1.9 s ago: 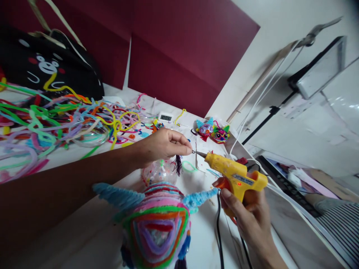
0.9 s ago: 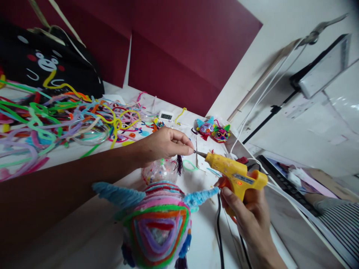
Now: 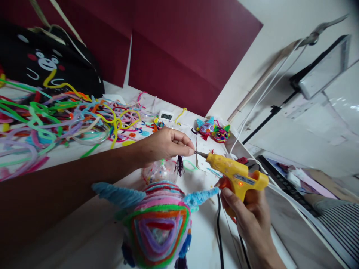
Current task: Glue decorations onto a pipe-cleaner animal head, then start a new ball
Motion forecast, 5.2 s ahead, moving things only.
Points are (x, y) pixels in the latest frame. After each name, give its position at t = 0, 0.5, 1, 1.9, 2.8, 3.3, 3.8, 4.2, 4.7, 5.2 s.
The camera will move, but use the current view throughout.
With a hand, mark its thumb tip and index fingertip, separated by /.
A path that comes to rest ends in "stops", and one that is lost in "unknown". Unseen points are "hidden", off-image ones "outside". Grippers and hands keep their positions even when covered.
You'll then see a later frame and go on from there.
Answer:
yellow hot glue gun: (237, 176) (238, 176) (238, 176) (240, 176) (221, 207) (217, 205) stops
left hand: (194, 153)/(194, 154) (194, 153)/(195, 154) (194, 153)/(194, 153) (195, 154)/(195, 154) (131, 167)/(130, 165) (112, 207)/(114, 202) (116, 215)/(118, 211) (116, 220)/(121, 213) (111, 225)/(120, 218) (122, 228)/(119, 221)
right hand: (226, 187)/(234, 179) (227, 187)/(236, 181) (228, 187)/(236, 180) (230, 187)/(239, 178) (221, 202)/(225, 196) outside outside/(141, 263) (153, 267)/(145, 258) (150, 266)/(142, 257) (150, 265)/(143, 256)

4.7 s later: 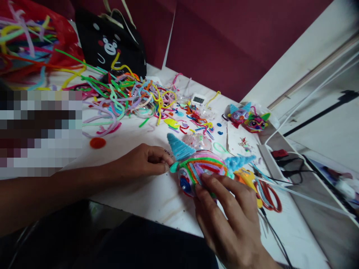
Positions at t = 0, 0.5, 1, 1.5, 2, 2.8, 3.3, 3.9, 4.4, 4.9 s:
left hand: (169, 170)/(172, 169) (177, 174)/(173, 170) (176, 169)/(173, 169) (177, 168)/(173, 167) (176, 169)/(174, 164) (170, 156)/(169, 155) (160, 144)/(157, 141) (160, 146)/(159, 141) (154, 129)/(153, 123) (170, 86)/(167, 94)
right hand: (201, 199)/(198, 191) (201, 198)/(198, 190) (203, 198)/(202, 192) (204, 201)/(204, 193) (206, 200)/(206, 192) (208, 202)/(207, 196) (208, 202)/(207, 197) (211, 207)/(209, 201) (216, 227)/(218, 212) (288, 182)/(303, 188)

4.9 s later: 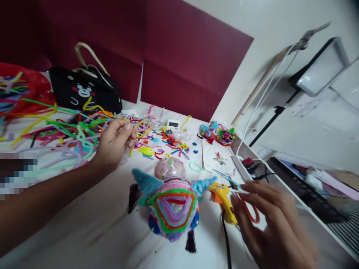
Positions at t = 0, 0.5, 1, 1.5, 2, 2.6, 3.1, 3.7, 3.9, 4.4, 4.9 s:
left hand: (133, 126)/(131, 132) (149, 140)/(146, 144) (149, 142)/(145, 149) (151, 143)/(148, 150) (151, 143)/(148, 149) (152, 144)/(148, 151) (152, 146)/(150, 149) (152, 148)/(150, 151) stops
right hand: (237, 196)/(243, 200) (244, 177)/(246, 177) (234, 175)/(233, 174) (183, 147)/(178, 147) (177, 147)/(177, 144) (171, 147)/(171, 143) (172, 142)/(173, 138) (173, 143)/(173, 139) (173, 142)/(174, 139) (172, 142)/(173, 138) (167, 139)/(169, 136)

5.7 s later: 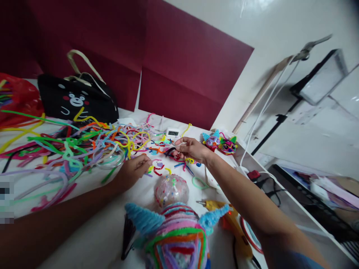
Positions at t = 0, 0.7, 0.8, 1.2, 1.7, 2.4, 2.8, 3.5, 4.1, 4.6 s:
dark purple tassel: (171, 151) (160, 163) (160, 162) (165, 156) outside hidden hidden outside hidden hidden
left hand: (153, 163)/(149, 168) (156, 166)/(156, 165) (156, 164)/(156, 164) (162, 160)/(158, 157) (227, 167)/(241, 207) (248, 255)/(225, 243) (247, 241)/(231, 232) (246, 237)/(230, 222) (205, 212)/(194, 202) (194, 197)/(186, 193)
right hand: (174, 146)/(172, 147) (168, 163)/(163, 164) (173, 162)/(168, 165) (184, 147)/(186, 151) unknown

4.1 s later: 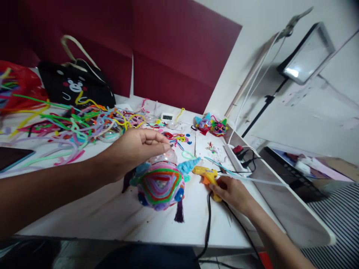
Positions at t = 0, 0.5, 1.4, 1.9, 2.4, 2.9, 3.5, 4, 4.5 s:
yellow hot glue gun: (210, 180) (213, 177) (240, 169) (239, 185) (237, 191) stops
dark purple tassel: hidden hidden hidden (159, 150) (162, 153) (163, 154) stops
left hand: (172, 150)/(168, 149) (168, 145)/(164, 146) (175, 149)/(172, 152) (177, 155)/(175, 159) (178, 158)/(177, 161) (180, 160)/(179, 164) stops
right hand: (211, 183)/(217, 191) (212, 178)/(217, 186) (232, 181)/(233, 175) (221, 196)/(231, 188) (220, 204)/(233, 191) (220, 202)/(232, 192) (221, 203)/(231, 192) (223, 199)/(233, 190) (222, 200)/(232, 189)

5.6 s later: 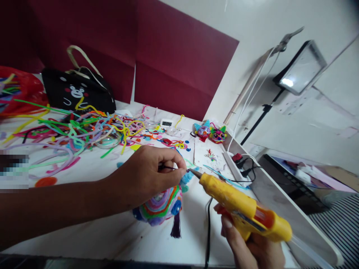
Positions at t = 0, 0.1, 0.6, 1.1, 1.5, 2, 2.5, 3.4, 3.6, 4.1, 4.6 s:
yellow hot glue gun: (241, 208) (242, 208) (240, 208) (244, 209) (239, 208) (239, 208) (244, 203) (224, 201) (221, 206) hidden hidden
dark purple tassel: (164, 167) (164, 167) (164, 167) (163, 167) (163, 167) (163, 168) (163, 168) (191, 169) (207, 174) (210, 243) (205, 232)
left hand: (182, 171)/(180, 178) (183, 171)/(180, 178) (182, 171)/(180, 177) (182, 171)/(178, 177) (184, 172)/(180, 178) (181, 172)/(179, 179) (184, 174)/(180, 178) (190, 171)/(187, 173) (207, 177)/(202, 181) (215, 182)/(208, 192) (201, 177)/(196, 170)
right hand: (224, 217)/(233, 207) (226, 217)/(232, 206) (224, 218)/(233, 205) (223, 217)/(231, 208) (222, 215)/(232, 205) (221, 215)/(232, 205) (231, 213)/(238, 197) (223, 194)/(224, 190) (208, 199)/(207, 188) (205, 189)/(200, 185) (203, 183)/(198, 184)

